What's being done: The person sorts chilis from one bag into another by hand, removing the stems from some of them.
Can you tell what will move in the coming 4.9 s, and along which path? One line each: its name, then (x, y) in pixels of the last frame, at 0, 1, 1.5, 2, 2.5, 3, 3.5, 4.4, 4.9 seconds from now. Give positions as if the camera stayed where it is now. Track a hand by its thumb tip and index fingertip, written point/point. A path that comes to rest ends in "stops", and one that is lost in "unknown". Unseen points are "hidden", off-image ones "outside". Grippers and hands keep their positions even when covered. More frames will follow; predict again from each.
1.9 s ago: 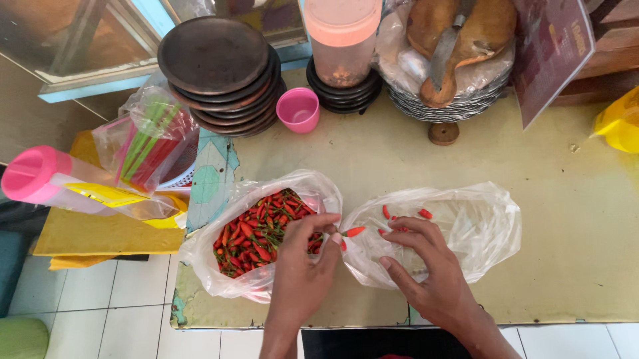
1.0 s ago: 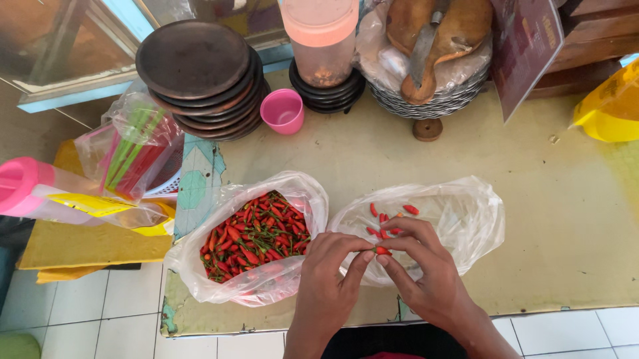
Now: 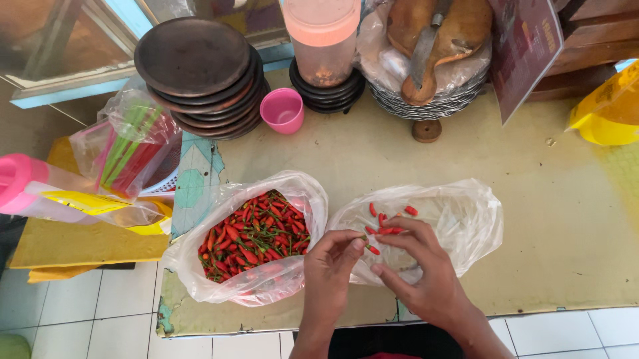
slim red chili: (373, 249) (382, 253) (390, 246) hidden hidden hidden hidden hidden hidden
red chili with long stem: hidden hidden hidden hidden hidden (332, 246) (389, 249) (384, 255) (396, 257)
left hand: (362, 243)/(362, 238) (374, 256)/(365, 250) (347, 266)/(347, 265) (288, 233)/(281, 214) (290, 225)/(284, 221) (325, 248)/(320, 244) (379, 249)/(387, 247) (371, 258)/(366, 252) (371, 267)/(377, 268)
right hand: (379, 268)/(382, 240) (385, 262)/(382, 250) (391, 255)/(389, 242) (390, 250)/(397, 214) (389, 254)/(390, 223) (375, 271)/(374, 248) (392, 254)/(392, 238) (384, 264)/(384, 242) (397, 264)/(391, 261)

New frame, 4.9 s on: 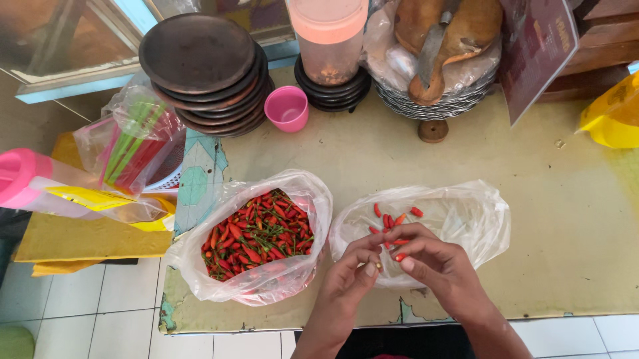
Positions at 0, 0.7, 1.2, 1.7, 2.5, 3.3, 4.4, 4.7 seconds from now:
small red chili: hidden hidden hidden (372, 240) (393, 248) hidden hidden hidden
slim red chili: hidden hidden hidden hidden hidden hidden (269, 215) (299, 227)
left hand: (376, 266)/(382, 268) (287, 225)/(282, 214) (291, 206)/(288, 202) (361, 248)/(354, 242) (380, 253)/(377, 245) (302, 242)/(301, 235) (269, 221)/(261, 225) (297, 236)/(287, 235)
right hand: (402, 264)/(396, 261) (396, 246)/(401, 217) (395, 249)/(398, 225) (382, 262)/(385, 234) (393, 258)/(391, 241) (409, 239)/(410, 222) (401, 250)/(404, 228) (393, 258)/(392, 239)

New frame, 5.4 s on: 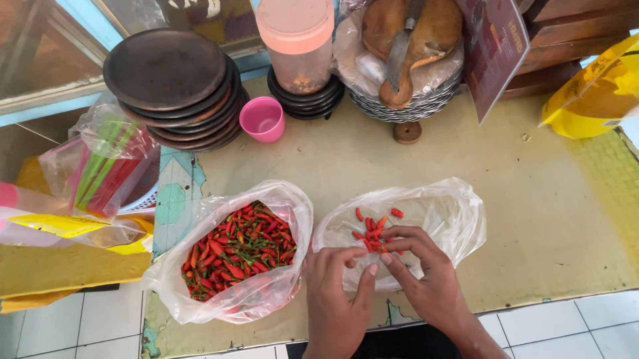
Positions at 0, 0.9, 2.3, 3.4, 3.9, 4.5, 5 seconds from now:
slim red chili: (383, 250) (380, 266) hidden hidden hidden hidden hidden
large red chili: hidden hidden hidden (293, 233) (368, 263) (382, 265) (384, 265)
left hand: (376, 268)/(364, 255) (365, 269)/(361, 262) (248, 253)/(248, 245) (274, 246)/(269, 241) (346, 270)/(341, 264) (361, 270)/(355, 264) (364, 267)/(361, 268)
right hand: (385, 260)/(384, 249) (375, 276)/(375, 259) (379, 255)/(385, 222) (369, 262)/(368, 242) (372, 275)/(369, 256) (381, 276)/(375, 261) (388, 272)/(376, 268)

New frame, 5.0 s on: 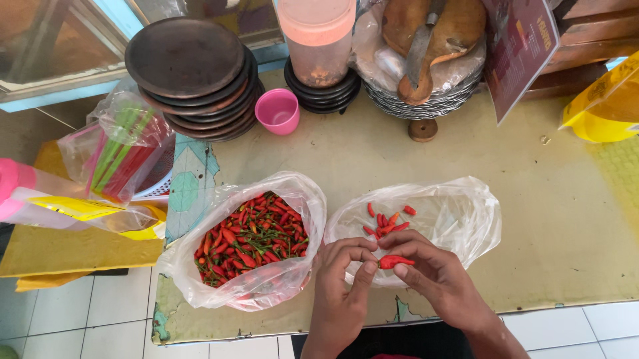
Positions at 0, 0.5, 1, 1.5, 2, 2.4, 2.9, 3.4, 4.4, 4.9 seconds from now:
large red chili: (394, 261) (398, 241) hidden hidden hidden hidden hidden hidden hidden hidden
left hand: (374, 262)/(371, 263) (356, 264)/(354, 262) (293, 225)/(293, 211) (264, 231)/(259, 225) (384, 265)/(391, 262) (391, 268)/(381, 240) (387, 266)/(379, 260) (381, 268)/(375, 265) (333, 273)/(329, 272) (272, 232)/(267, 216)
right hand: (398, 269)/(386, 264) (399, 250)/(396, 237) (397, 247)/(407, 212) (393, 251)/(395, 231) (391, 277)/(387, 254) (400, 267)/(400, 252) (394, 278)/(395, 259) (394, 277)/(394, 259) (396, 251)/(406, 217) (387, 254)/(401, 218)

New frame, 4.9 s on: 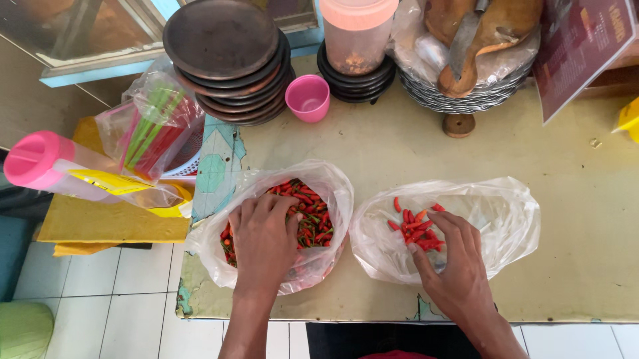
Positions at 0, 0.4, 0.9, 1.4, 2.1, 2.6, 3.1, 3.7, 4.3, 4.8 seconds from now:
orange-red chili: hidden (316, 204) (415, 262) (417, 264) (419, 270) (416, 270) (414, 271) (417, 244) hidden hidden
left hand: (298, 217)/(293, 201) (300, 208)/(297, 204) (399, 263)/(394, 256) (404, 267)/(397, 260) (406, 273)/(403, 272) (403, 275)/(404, 278) (398, 275)/(403, 281) (338, 270)/(337, 263) (246, 226)/(254, 209) (262, 221)/(264, 216)
right hand: (413, 248)/(431, 213) (408, 252)/(417, 226) (413, 272)/(415, 256) (415, 275)/(417, 254) (420, 278)/(414, 270) (421, 275)/(414, 278) (419, 274)/(410, 277) (424, 251)/(417, 248) (412, 248)/(413, 220) (414, 250)/(412, 227)

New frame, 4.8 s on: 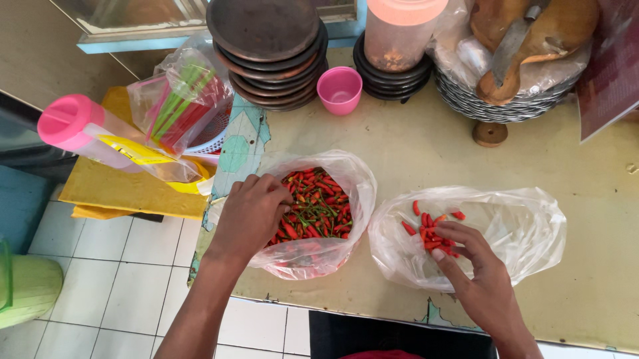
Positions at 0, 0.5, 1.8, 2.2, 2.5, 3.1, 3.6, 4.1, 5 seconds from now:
short red chili: hidden (299, 203) (452, 270) (449, 273) (446, 276) hidden hidden hidden hidden
left hand: (285, 208)/(288, 204) (297, 198)/(292, 191) (436, 272)/(430, 261) (438, 276)/(431, 268) (434, 280)/(430, 275) (302, 204)/(301, 196) (316, 195)/(321, 187) (307, 184)/(309, 182) (313, 185)/(309, 180)
right hand: (437, 253)/(437, 231) (435, 255)/(434, 236) (446, 281)/(447, 266) (445, 283)/(444, 266) (446, 282)/(443, 272) (449, 249)/(463, 220) (444, 248)/(454, 228) (448, 248)/(451, 234) (438, 250)/(440, 238)

